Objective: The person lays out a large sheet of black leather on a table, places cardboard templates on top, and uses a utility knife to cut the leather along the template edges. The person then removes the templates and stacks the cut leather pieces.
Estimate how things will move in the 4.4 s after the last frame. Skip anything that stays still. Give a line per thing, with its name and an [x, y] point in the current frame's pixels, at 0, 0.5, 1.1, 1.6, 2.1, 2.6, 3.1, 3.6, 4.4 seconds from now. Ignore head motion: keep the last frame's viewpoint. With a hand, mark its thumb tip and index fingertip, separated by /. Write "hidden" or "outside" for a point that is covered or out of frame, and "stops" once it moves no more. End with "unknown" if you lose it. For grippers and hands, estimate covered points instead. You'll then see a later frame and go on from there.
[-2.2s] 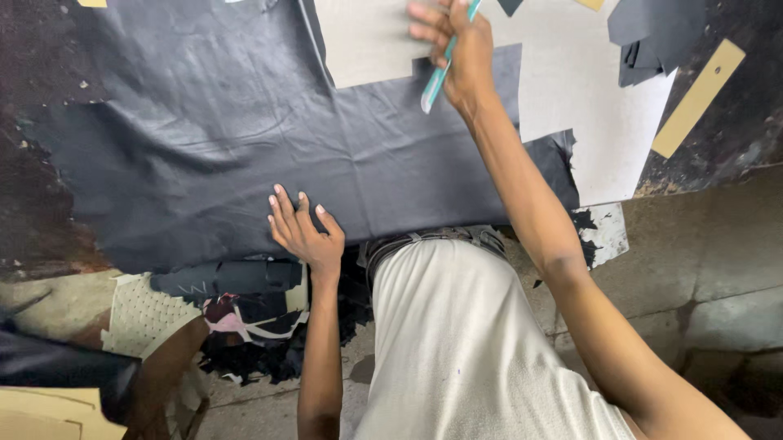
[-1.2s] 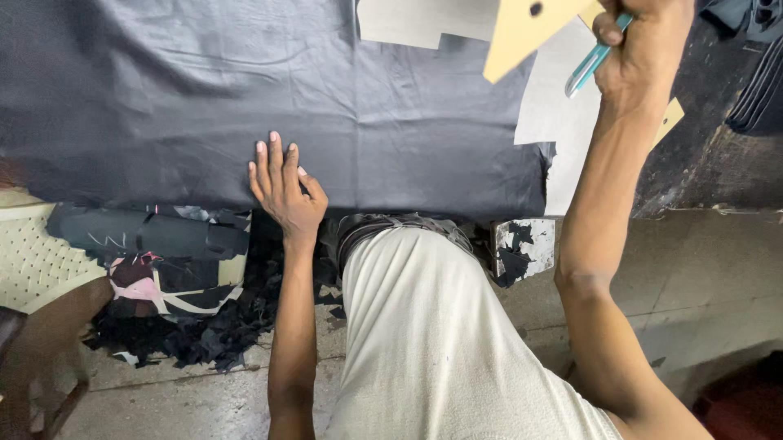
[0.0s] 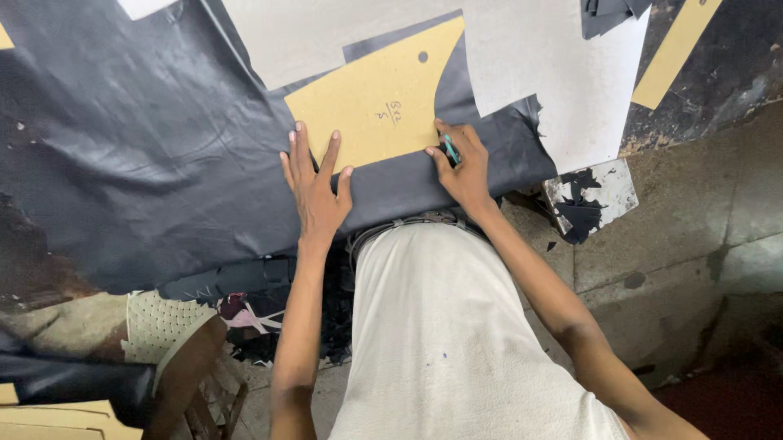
teal utility knife: [450, 149] [444, 154] [447, 153] [433, 157] [429, 154] [427, 149] [382, 91] [332, 96] hidden
curved cardboard template: [377, 101] [370, 110] [367, 113] [364, 113] [359, 108] [359, 106] [362, 108] [357, 119] [357, 119]
left hand: [350, 169]/[337, 136] [346, 175]/[325, 143] [340, 168]/[308, 134] [330, 170]/[304, 135] [327, 168]/[302, 139] [348, 149]/[303, 127] [409, 127]/[322, 113] [448, 112]/[397, 104] [456, 121]/[378, 92]
right hand: [428, 148]/[436, 118] [425, 152]/[432, 123] [423, 155]/[425, 146] [416, 154]/[417, 141] [416, 149]/[412, 136] [416, 147]/[414, 125] [399, 105]/[376, 79] [374, 140]/[354, 151] unknown

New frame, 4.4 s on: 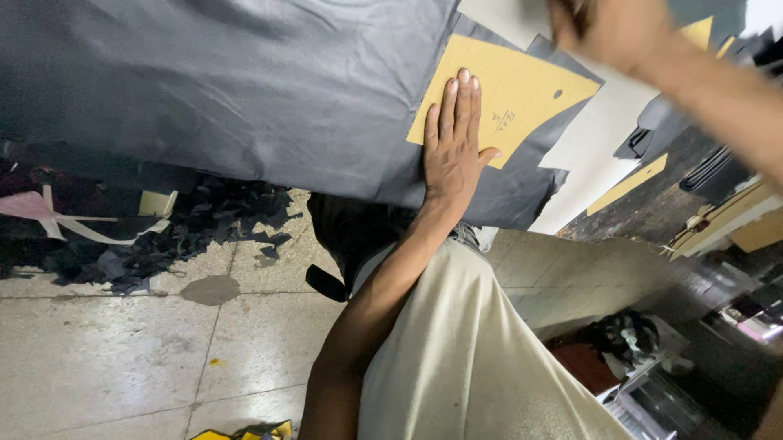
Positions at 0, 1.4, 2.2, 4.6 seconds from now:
left hand: [498, 150]/[472, 79] [444, 122]/[394, 32] [433, 117]/[432, 87] [421, 104]/[453, 62]

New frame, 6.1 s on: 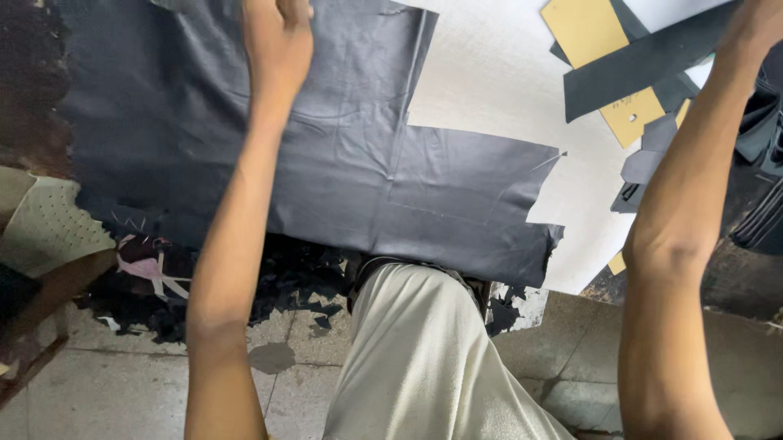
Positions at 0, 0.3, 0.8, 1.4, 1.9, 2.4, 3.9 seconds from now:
teal utility knife: hidden [708, 176] [479, 250] [534, 179] [515, 180] [539, 166] [435, 214]
large black leather sheet: [312, 153] [312, 153] [312, 153] [312, 153] [312, 153] [270, 110] [338, 141]
cut leather piece with red marking: hidden [715, 118] [466, 193] [458, 198] [463, 181] [486, 182] [489, 162]
left hand: outside/[315, 2] [422, 214]/[429, 211] [410, 222]/[403, 218] [385, 181]/[390, 172] [327, 80]/[316, 56] [210, 3]/outside [396, 184]/[390, 178]

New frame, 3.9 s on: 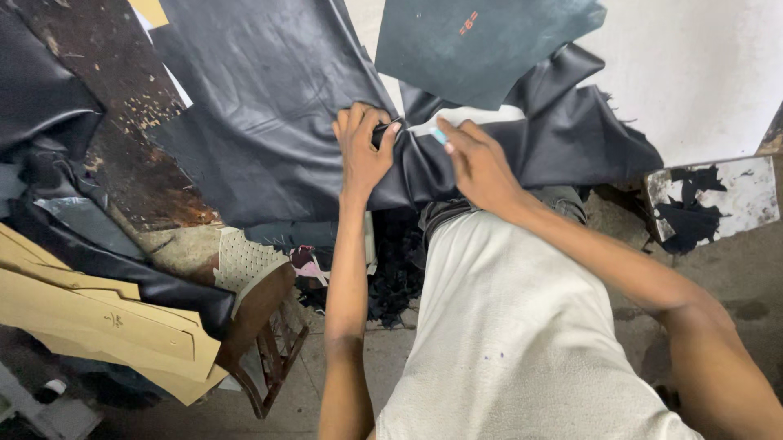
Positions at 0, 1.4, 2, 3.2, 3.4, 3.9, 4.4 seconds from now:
teal utility knife: [439, 136] [597, 78] [553, 70] [513, 101] [515, 98] [514, 104] [509, 99]
large black leather sheet: [294, 116] [313, 123] stops
cut leather piece with red marking: [471, 43] [485, 45] [449, 29] [440, 75] [438, 79] [434, 91] [434, 87]
cut black leather piece: [432, 80] [432, 80] [494, 63] [489, 92] [493, 88] hidden hidden
left hand: [398, 125]/[388, 122] [432, 62]/[390, 56] [356, 52]/[352, 36] [390, 66]/[380, 58] [392, 66]/[386, 61] [390, 68]/[380, 62] [385, 68]/[378, 65]
right hand: [451, 144]/[439, 119] [556, 75]/[593, 68] [522, 63]/[549, 73] [510, 98]/[521, 83] [513, 96]/[524, 81] [512, 100]/[522, 87] [507, 103]/[512, 91]

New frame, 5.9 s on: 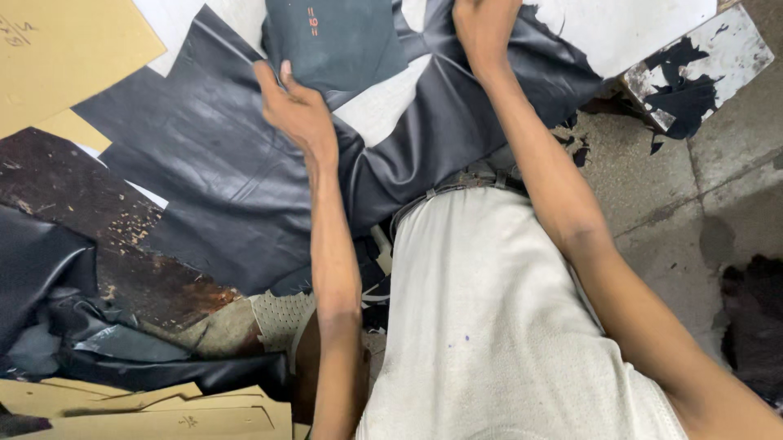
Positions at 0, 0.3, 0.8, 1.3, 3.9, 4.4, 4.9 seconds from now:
teal utility knife: hidden outside [433, 57] hidden outside outside outside
large black leather sheet: [263, 171] [263, 171] [263, 171] [263, 171] [263, 171] [306, 154] [344, 168]
cut leather piece with red marking: [333, 39] [341, 31] [346, 39] [357, 62] hidden hidden hidden
cut black leather piece: [385, 64] [382, 74] [378, 78] [379, 81] hidden hidden hidden
left hand: [289, 65]/[280, 73] [299, 84]/[275, 62] stops

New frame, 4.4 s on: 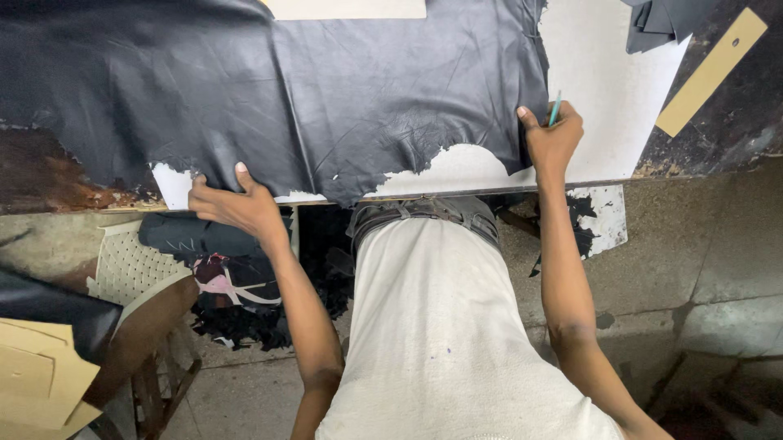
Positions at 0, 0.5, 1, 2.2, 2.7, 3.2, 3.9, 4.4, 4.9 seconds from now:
teal utility knife: [554, 111] [581, 140] [578, 141] hidden hidden hidden [546, 151] [550, 149] [555, 146]
large black leather sheet: [318, 104] [342, 139] [354, 134] [345, 138] stops
left hand: [241, 165]/[208, 175] [270, 203]/[254, 185] [267, 180]/[245, 169] [428, 122]/[407, 83] [367, 124]/[354, 83] [356, 135]/[355, 90] [364, 148]/[362, 102] [374, 145]/[369, 103] [383, 145]/[378, 104]
right hand: [525, 110]/[542, 122] [564, 130]/[577, 147] [560, 129]/[569, 149] unknown

